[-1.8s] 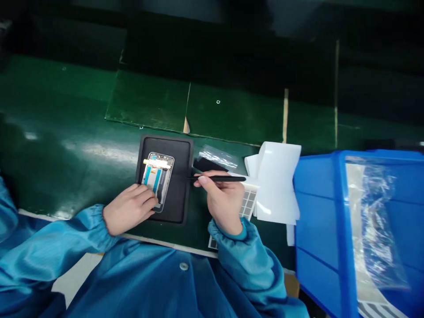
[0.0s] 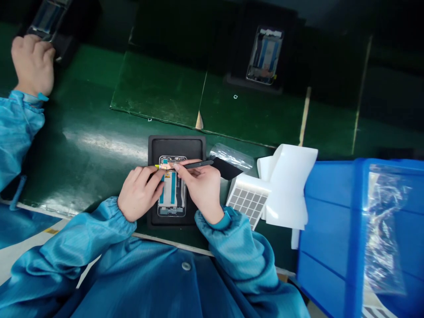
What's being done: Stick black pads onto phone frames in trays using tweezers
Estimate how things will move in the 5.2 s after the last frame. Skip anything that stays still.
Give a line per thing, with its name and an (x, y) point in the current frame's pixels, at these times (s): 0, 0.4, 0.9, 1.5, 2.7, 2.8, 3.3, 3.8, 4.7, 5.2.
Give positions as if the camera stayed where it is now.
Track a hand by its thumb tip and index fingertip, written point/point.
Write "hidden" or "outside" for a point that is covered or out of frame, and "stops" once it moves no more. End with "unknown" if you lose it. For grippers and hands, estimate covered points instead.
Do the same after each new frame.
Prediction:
black tweezers: (192, 165) (216, 180) (282, 196) (272, 196) (294, 207) (295, 211) (250, 196) (232, 187) (196, 179) (195, 179)
small grey square pad: hidden hidden hidden hidden hidden hidden (207, 185) (192, 180) (170, 175) (170, 174)
left hand: (162, 182)/(165, 171) (159, 185)/(167, 171) (233, 186)/(236, 182) (233, 181)/(235, 176) (232, 185)/(239, 179) (235, 188)/(245, 182) (205, 183)/(204, 186) (181, 172)/(185, 167) (158, 172)/(162, 168) (158, 172)/(162, 168)
right hand: (176, 163)/(177, 170) (196, 174)/(198, 173) (261, 189)/(264, 186) (253, 188)/(256, 184) (268, 195)/(272, 194) (268, 198)/(273, 197) (228, 190)/(233, 186) (210, 181)/(215, 181) (179, 174)/(180, 176) (179, 174)/(180, 176)

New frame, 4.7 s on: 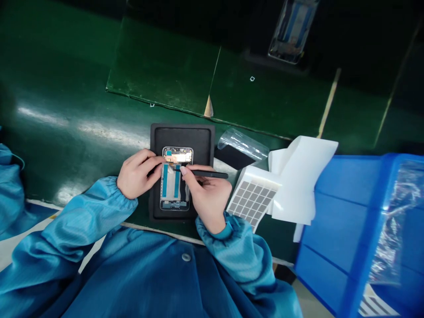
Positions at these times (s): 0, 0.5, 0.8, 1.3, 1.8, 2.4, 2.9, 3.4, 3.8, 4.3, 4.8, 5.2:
black tweezers: (202, 173) (201, 173) (201, 173) (231, 178) (249, 182) (250, 191) (252, 192) (274, 192) (323, 203) (336, 207) (341, 210) (335, 206)
black tray with phone frame: (181, 172) (181, 172) (181, 172) (181, 172) (181, 175) (88, 156) stops
black tray with phone frame: (290, 28) (290, 28) (290, 28) (290, 28) (290, 28) (290, 28) (253, 7) (128, 95) (176, 184) (170, 183) stops
small zip bag of black pads: (241, 150) (241, 150) (241, 150) (241, 150) (241, 150) (241, 150) (241, 150) (241, 150) (241, 150) (256, 159) hidden hidden
left hand: (161, 164)/(165, 160) (161, 164)/(165, 160) (162, 173)/(167, 166) (161, 178)/(173, 169) (149, 175)/(156, 157) (218, 91)/(224, 67) (202, 22)/(198, 23) (114, 20)/(101, 16) (225, 139)/(228, 128) (270, 166)/(264, 160) (270, 167)/(264, 167) (270, 168)/(262, 168)
right hand: (184, 167)/(184, 169) (184, 168)/(185, 169) (183, 167)/(184, 168) (208, 170)/(210, 168) (226, 175)/(228, 173) (237, 185)/(236, 183) (242, 186)/(240, 184) (258, 182)/(256, 180) (302, 188)/(299, 186) (307, 189)/(315, 188) (303, 189)/(322, 191) (302, 186)/(314, 188)

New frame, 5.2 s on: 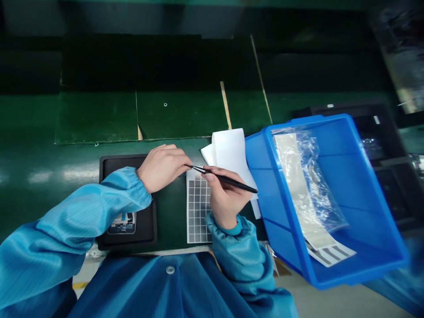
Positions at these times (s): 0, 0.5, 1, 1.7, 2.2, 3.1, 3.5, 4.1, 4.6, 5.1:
black tweezers: (225, 179) (222, 177) (203, 176) (147, 181) (139, 179) (139, 180) (141, 185) (228, 182) (223, 178) (225, 179)
black tray with phone frame: (128, 203) (128, 203) (128, 203) (136, 194) (127, 194) stops
left hand: (190, 166)/(189, 167) (187, 164)/(187, 164) (128, 183)/(132, 175) (142, 227)/(140, 219) (119, 206)/(117, 198) (119, 203)/(117, 194) (122, 203)/(121, 187) (172, 181)/(175, 177) (186, 175)/(194, 169) (187, 177)/(195, 169)
right hand: (205, 172)/(212, 171) (206, 169)/(212, 170) (187, 171)/(190, 172) (130, 183)/(135, 183) (124, 182)/(128, 183) (125, 182)/(128, 186) (127, 186)/(128, 184) (211, 178)/(214, 175) (209, 176)/(210, 172) (208, 177)/(210, 173)

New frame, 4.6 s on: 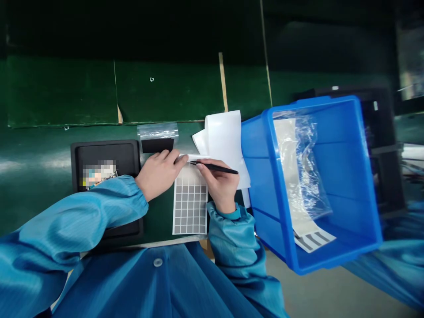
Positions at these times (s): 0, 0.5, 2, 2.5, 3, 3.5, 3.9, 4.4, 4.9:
black tweezers: (215, 167) (216, 168) (174, 182) (156, 180) (127, 181) (123, 180) (122, 181) (122, 181) (140, 182)
small grey square pad: hidden hidden (139, 186) (124, 185) (99, 187) (98, 184) (98, 184) hidden hidden
left hand: (174, 164)/(184, 157) (175, 165)/(185, 156) (132, 182)/(136, 186) (93, 185)/(98, 179) (90, 197)/(93, 193) (91, 197)/(94, 192) (90, 198)/(94, 192) (96, 199)/(103, 184) (94, 202)/(103, 189)
right hand: (199, 164)/(201, 160) (199, 165)/(201, 162) (156, 183)/(162, 177) (136, 178)/(143, 178) (108, 182)/(113, 183) (106, 182)/(109, 181) (106, 182)/(109, 181) (107, 183)/(110, 180) (122, 183)/(126, 180)

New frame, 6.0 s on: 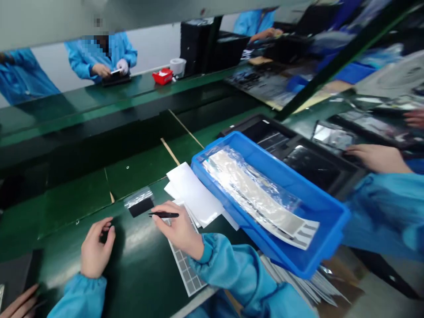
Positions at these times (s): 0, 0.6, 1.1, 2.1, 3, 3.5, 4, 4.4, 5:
black tweezers: (164, 215) (171, 205) (167, 207) (169, 197) (165, 204) (165, 208) (168, 203) (168, 195) (176, 195)
black tray with phone frame: hidden hidden hidden hidden (123, 143) (113, 158) (77, 184) (77, 288) (111, 299)
left hand: (111, 227)/(109, 219) (128, 207)/(119, 197) (130, 208)/(121, 196) (136, 205)/(132, 192) (126, 158)/(120, 154) (104, 170)/(97, 170) (56, 185)/(55, 186) (53, 244)/(63, 223) (133, 207)/(130, 197)
right hand: (156, 216)/(152, 212) (167, 206)/(163, 203) (167, 206)/(162, 206) (165, 202)/(165, 197) (166, 203)/(160, 202) (165, 206)/(159, 207) (165, 204)/(163, 202) (163, 201)/(163, 195) (165, 197)/(167, 193)

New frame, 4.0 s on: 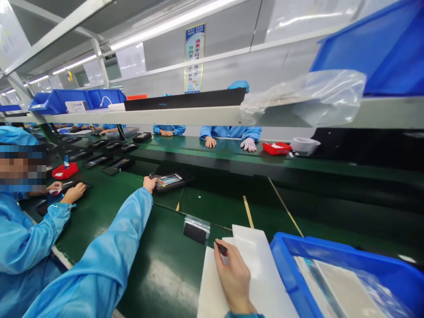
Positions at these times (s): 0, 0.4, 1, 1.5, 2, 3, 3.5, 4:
black tweezers: (221, 248) (225, 241) (233, 249) (237, 256) (227, 254) (231, 252) (237, 252) (210, 244)
black tray with phone frame: (170, 181) (142, 228) (149, 255) (149, 255) (149, 255) (149, 255) (149, 253) (156, 266)
small zip bag of black pads: (196, 230) (196, 230) (196, 230) (205, 236) (206, 240) (209, 239) (197, 232) (197, 232)
left hand: (159, 175)/(157, 176) (144, 199)/(149, 195) (189, 224)/(191, 215) (206, 235)/(209, 230) (206, 237)/(207, 237) (204, 236)/(206, 237) (153, 263)/(159, 251) (148, 307)/(160, 278)
right hand: (218, 246)/(217, 242) (218, 240)/(220, 236) (221, 241)/(225, 241) (222, 244)/(228, 243) (214, 244)/(218, 243) (217, 242)/(221, 242) (222, 241)/(228, 244) (196, 237)/(202, 241)

